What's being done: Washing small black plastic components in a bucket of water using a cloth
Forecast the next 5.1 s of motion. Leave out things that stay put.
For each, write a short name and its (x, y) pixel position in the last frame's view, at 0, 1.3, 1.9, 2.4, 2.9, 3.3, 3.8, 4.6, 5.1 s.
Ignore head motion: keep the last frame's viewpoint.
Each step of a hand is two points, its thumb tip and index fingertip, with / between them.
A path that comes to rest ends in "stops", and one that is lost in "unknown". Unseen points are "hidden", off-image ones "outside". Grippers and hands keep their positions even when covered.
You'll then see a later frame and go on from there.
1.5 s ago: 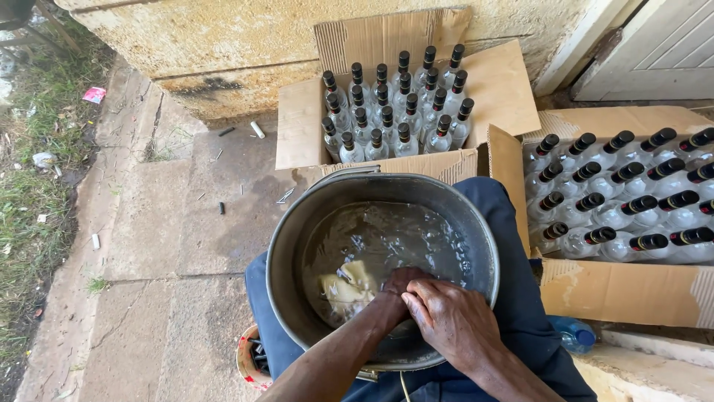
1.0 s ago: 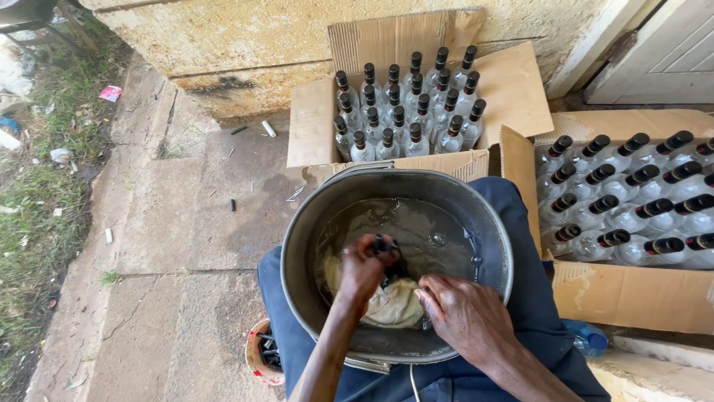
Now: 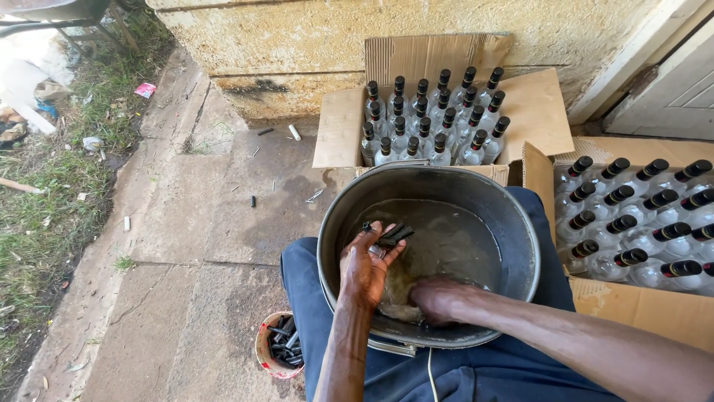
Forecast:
pale yellow cloth: (399, 297) (435, 245) (439, 234) (431, 250) (421, 267) (393, 220) (431, 238) (457, 214) (432, 235)
bunch of small black plastic tubes: (389, 234) (408, 235) (394, 247) (394, 243) (386, 247) hidden hidden (401, 242) (400, 249)
left hand: (376, 226)/(377, 224) (427, 233)/(424, 227) (390, 228)/(396, 237) (376, 226)/(389, 222) (370, 231)/(376, 234) (393, 239)/(399, 239) (421, 247)/(419, 233) (397, 236)/(392, 223) (401, 238)/(393, 225)
right hand: (421, 312)/(424, 309) (442, 224)/(435, 233) (434, 243)/(434, 230) (435, 264)/(432, 249) (439, 267)/(440, 264) (390, 254)/(401, 220) (428, 217)/(424, 203) (463, 197)/(458, 183) (440, 225)/(439, 229)

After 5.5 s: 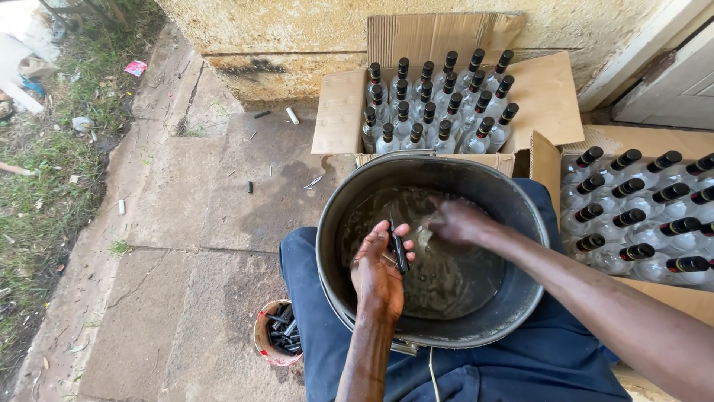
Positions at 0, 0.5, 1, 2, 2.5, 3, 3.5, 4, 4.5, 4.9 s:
pale yellow cloth: (424, 234) (424, 292) (433, 270) (409, 228) (445, 224) (448, 230) (445, 244) (442, 262) (448, 236) (449, 259)
left hand: (380, 234)/(385, 225) (378, 233)/(380, 228) (360, 232)/(373, 230) (394, 240)/(403, 233) (398, 233)/(400, 229) (379, 236)/(388, 236) (372, 228)/(388, 233) (374, 235)/(383, 234) (386, 232)/(391, 227) (399, 237)/(398, 228)
right hand: (429, 230)/(429, 206) (429, 295)/(446, 299) (430, 261)/(423, 232) (407, 199)/(419, 211) (455, 191)/(463, 192) (453, 214)/(466, 200) (448, 265)/(450, 264) (438, 261)/(429, 243) (447, 215)/(451, 211) (447, 242)/(450, 233)

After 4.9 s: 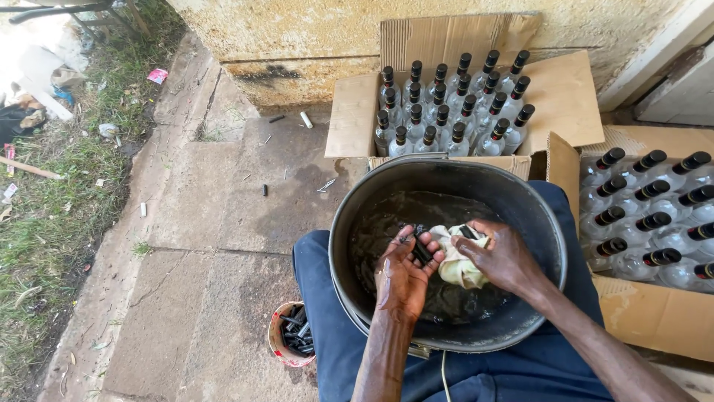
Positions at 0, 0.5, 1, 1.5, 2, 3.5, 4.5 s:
pale yellow cloth: (461, 259) (444, 276) (439, 274) (448, 280) (449, 283) (458, 286) (449, 265)
bunch of small black plastic tubes: (421, 247) (440, 167) (402, 206) (376, 210) (252, 333) hidden hidden
left hand: (410, 237)/(409, 228) (457, 186)/(456, 150) (414, 216)/(414, 202) (385, 218)/(388, 206) (245, 325)/(233, 324) (433, 264)/(433, 258) (401, 246)/(393, 224)
right hand: (458, 242)/(462, 233) (453, 280)/(452, 266) (444, 278)/(444, 267) (452, 285)/(454, 273) (451, 289)/(455, 272) (464, 303)/(467, 278) (474, 282)/(469, 261)

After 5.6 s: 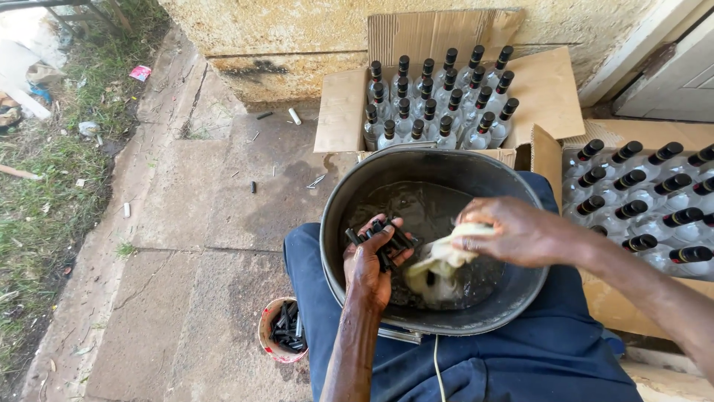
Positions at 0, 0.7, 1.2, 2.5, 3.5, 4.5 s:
pale yellow cloth: (448, 257) (441, 201) (443, 222) (466, 183) (469, 279) (439, 268)
bunch of small black plastic tubes: (383, 240) (393, 246) (382, 247) (398, 241) (399, 242) (394, 232)
left hand: (388, 227)/(382, 219) (403, 235)/(404, 220) (392, 228)/(393, 241) (408, 248)/(405, 241) (362, 213)/(387, 212) (380, 216)/(390, 210)
right hand: (470, 242)/(465, 245) (464, 141)/(449, 144) (454, 200)/(462, 183) (470, 160)/(473, 154) (469, 289)/(465, 281) (436, 276)/(424, 253)

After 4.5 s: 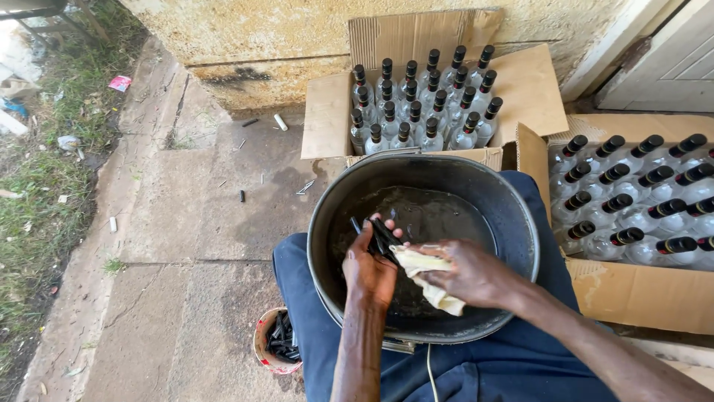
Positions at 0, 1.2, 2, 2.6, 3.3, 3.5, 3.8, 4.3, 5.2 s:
pale yellow cloth: (427, 274) (445, 256) (439, 225) (474, 276) (400, 221) (410, 249) (438, 253) (467, 273) (467, 273)
bunch of small black plastic tubes: (382, 238) (411, 229) (385, 251) (389, 259) (402, 256) (395, 248) (383, 235) (417, 225) (438, 231)
left hand: (367, 223)/(377, 216) (391, 216)/(399, 206) (368, 229)/(373, 218) (376, 236)/(373, 230) (399, 235)/(401, 218) (387, 225)/(386, 218) (369, 213)/(371, 211) (412, 209)/(396, 194) (435, 245)/(435, 209)
right hand: (424, 282)/(412, 259) (411, 241)/(415, 247) (427, 231)/(431, 221) (458, 276)/(463, 276) (401, 230)/(406, 216) (413, 259)/(412, 250) (453, 282)/(438, 240) (446, 210)/(422, 221) (446, 221)/(429, 212)

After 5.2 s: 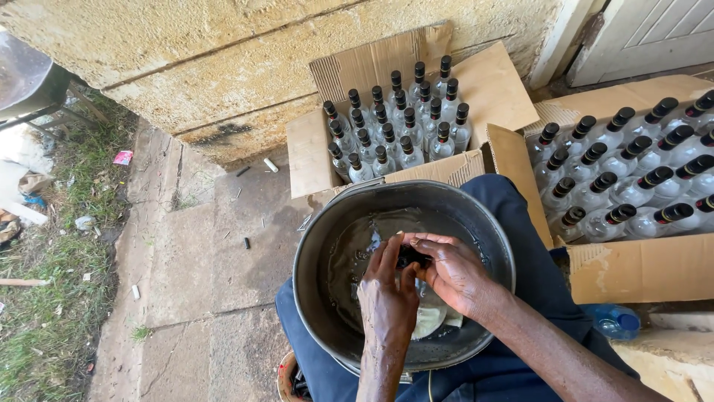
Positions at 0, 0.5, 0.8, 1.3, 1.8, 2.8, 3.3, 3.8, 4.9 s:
bunch of small black plastic tubes: (411, 257) (410, 265) (378, 245) (362, 261) (354, 264) (406, 289) (416, 288) (412, 289) (361, 269)
left hand: (409, 272)/(400, 238) (410, 280)/(411, 250) (387, 255)/(376, 238) (366, 272)/(357, 251) (355, 273)/(348, 257) (377, 266)/(375, 264) (210, 346)/(210, 340) (267, 387)/(257, 389) (371, 274)/(355, 262)
right hand: (418, 244)/(402, 238) (417, 255)/(400, 247) (417, 238)/(407, 237) (447, 288)/(441, 268) (446, 289)/(440, 271) (421, 286)/(423, 272) (430, 291)/(422, 270) (424, 293)/(416, 274) (398, 264)/(385, 244)

